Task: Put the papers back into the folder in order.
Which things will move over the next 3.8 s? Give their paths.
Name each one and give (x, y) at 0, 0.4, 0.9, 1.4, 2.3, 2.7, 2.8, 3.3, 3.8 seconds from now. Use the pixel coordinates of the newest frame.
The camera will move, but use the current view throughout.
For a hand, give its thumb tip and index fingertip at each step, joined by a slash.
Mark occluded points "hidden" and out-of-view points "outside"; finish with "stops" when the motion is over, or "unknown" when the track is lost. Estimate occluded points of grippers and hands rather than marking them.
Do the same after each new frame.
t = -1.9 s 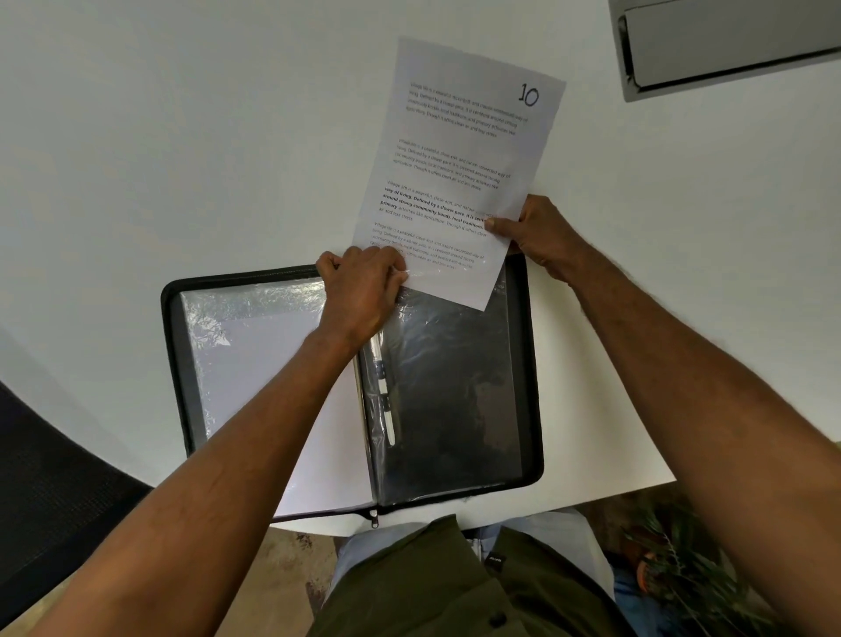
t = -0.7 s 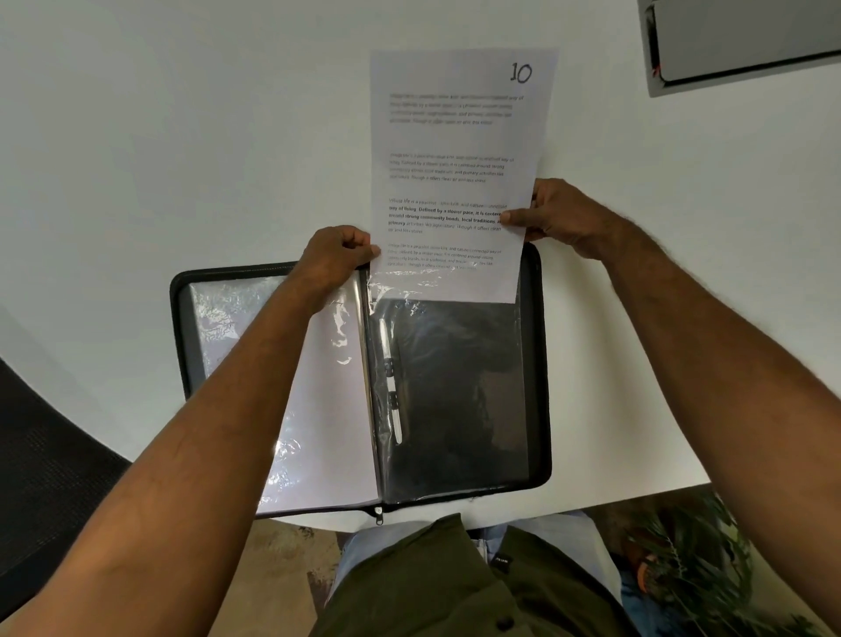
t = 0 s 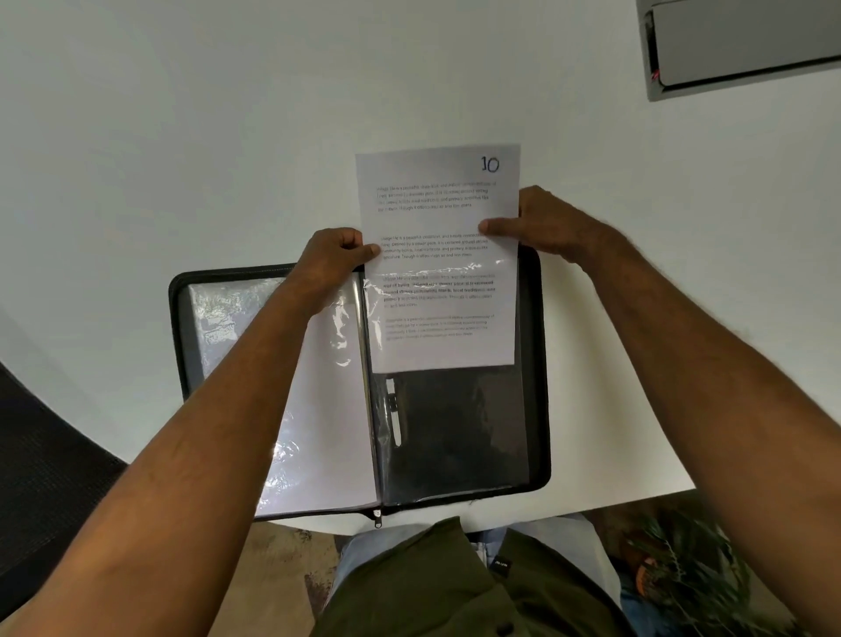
printed sheet numbered 10: (440, 260) (444, 295) (444, 324) (446, 327) (444, 370) (447, 390) (447, 397) (459, 386) (459, 386)
left hand: (373, 251)/(363, 263) (375, 255)/(364, 264) (376, 254)/(357, 265) (375, 251)/(364, 259) (395, 274)/(392, 272) (397, 275)/(393, 271) (392, 276)/(390, 271) (380, 303)/(373, 264) (279, 430)/(222, 406)
right hand: (481, 228)/(476, 213) (474, 225)/(475, 218) (473, 236)/(471, 232) (482, 231)/(468, 222) (476, 277)/(460, 277) (473, 287)/(458, 294) (477, 287)/(458, 298) (484, 284)/(484, 241) (477, 425)/(483, 368)

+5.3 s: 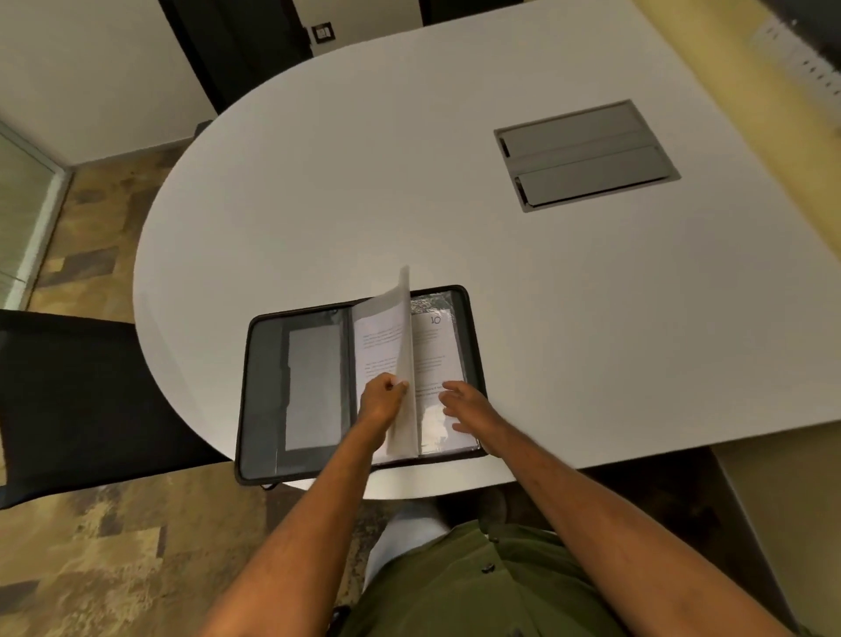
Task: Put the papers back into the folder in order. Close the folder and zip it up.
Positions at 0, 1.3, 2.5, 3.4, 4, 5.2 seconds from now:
navy zip-up document folder: (359, 384) (359, 386) (343, 376) (376, 343) (408, 355) (398, 302)
left hand: (403, 383)/(405, 391) (263, 431)/(250, 427) (213, 401)/(218, 406) (341, 356)/(347, 352) (346, 390)/(341, 389) (330, 355)/(336, 348)
right hand: (441, 397)/(443, 386) (454, 448)/(462, 407) (445, 431)/(464, 403) (385, 339)/(380, 342) (458, 387)/(466, 374) (450, 357)/(463, 343)

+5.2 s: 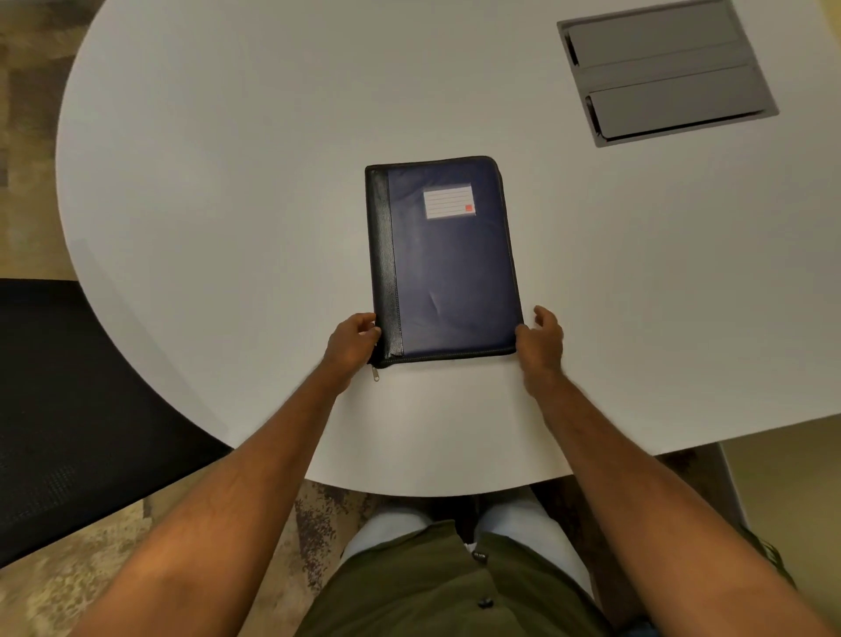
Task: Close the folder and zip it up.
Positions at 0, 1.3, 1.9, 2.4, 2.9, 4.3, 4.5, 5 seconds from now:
left hand: (372, 335)/(376, 323) (376, 374)/(373, 380) (371, 374)/(374, 377) (365, 374)/(371, 375) (366, 377)/(371, 377) (412, 286)/(380, 277) stops
right hand: (523, 337)/(533, 318) (375, 380)/(384, 381) (389, 371)/(394, 385) (448, 363)/(450, 378) (532, 351)/(531, 361) (536, 317)/(537, 324) (537, 320)/(534, 328) (537, 314)/(536, 318)

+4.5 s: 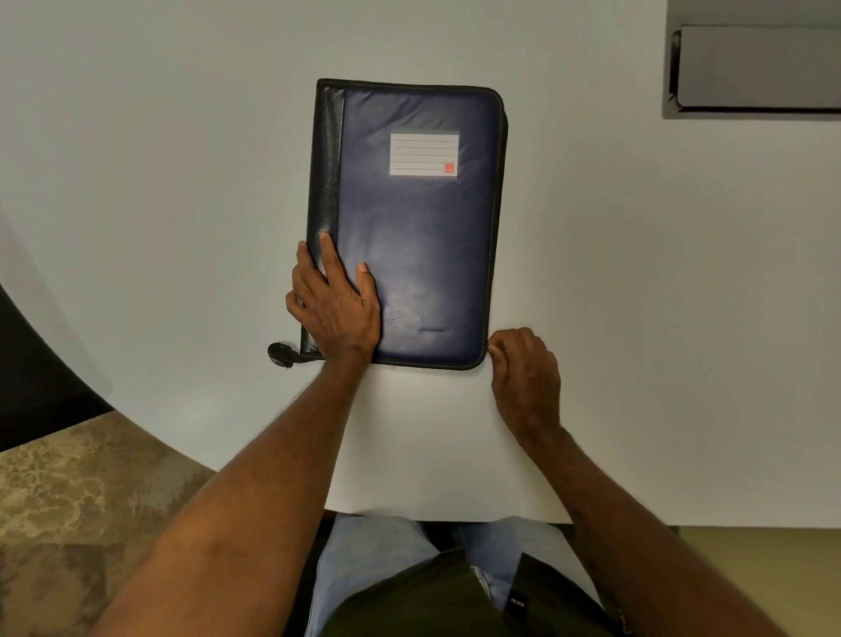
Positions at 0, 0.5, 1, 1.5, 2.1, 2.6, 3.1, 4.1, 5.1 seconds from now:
left hand: (357, 267)/(319, 244) (356, 267)/(318, 243) (354, 266)/(317, 244) (353, 270)/(319, 246) (352, 268)/(318, 244) (365, 251)/(325, 223) (379, 229)/(332, 198) (384, 230)/(332, 200) (385, 233)/(335, 202)
right hand: (503, 345)/(498, 352) (506, 337)/(503, 341) (511, 246)/(511, 247) (518, 150)/(521, 152) (502, 99)/(493, 96) (491, 89)/(497, 95) (491, 63)/(491, 63) (475, 75)/(487, 55) (471, 93)/(477, 87)

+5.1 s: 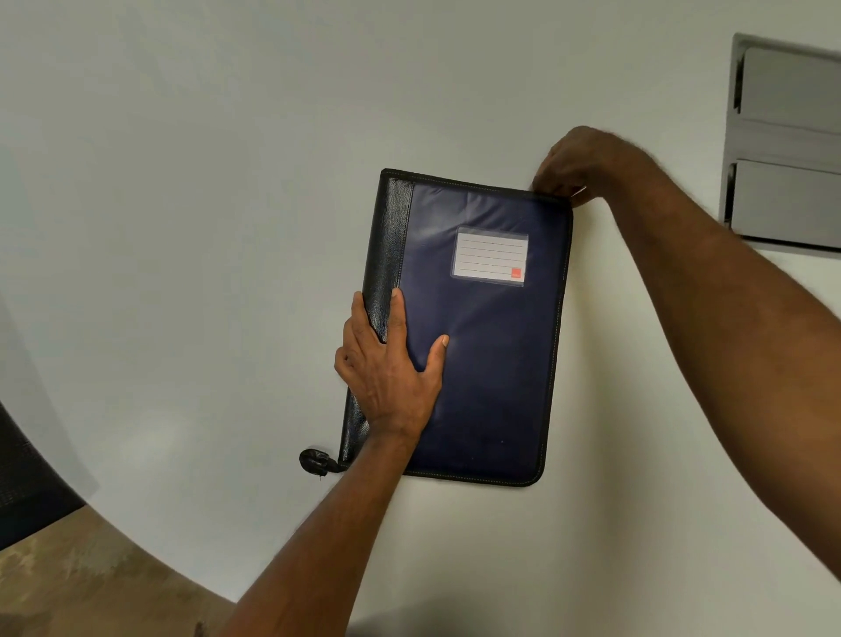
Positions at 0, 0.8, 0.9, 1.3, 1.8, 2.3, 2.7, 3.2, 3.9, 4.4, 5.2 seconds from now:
navy zip-up document folder: (460, 326) (460, 329) (460, 328) (460, 322) (469, 328) (468, 325) (468, 327) stops
left hand: (441, 335)/(388, 295) (442, 336)/(389, 295) (442, 335)/(389, 295) (443, 334)/(388, 295) (443, 327)/(392, 288) (432, 296)/(388, 259) (432, 177)/(430, 176) (439, 172)/(443, 177) (424, 177)/(410, 145) (437, 218)/(416, 168) (408, 398)/(385, 332)
right hand: (539, 199)/(543, 192) (494, 182)/(504, 174) (479, 173)/(490, 163) (460, 160)/(472, 143) (495, 182)/(497, 174) (482, 178)/(483, 172) (483, 174)/(478, 167) (479, 163)/(480, 159) (423, 156)/(422, 157) (476, 207)/(489, 180) (506, 390)/(556, 337)

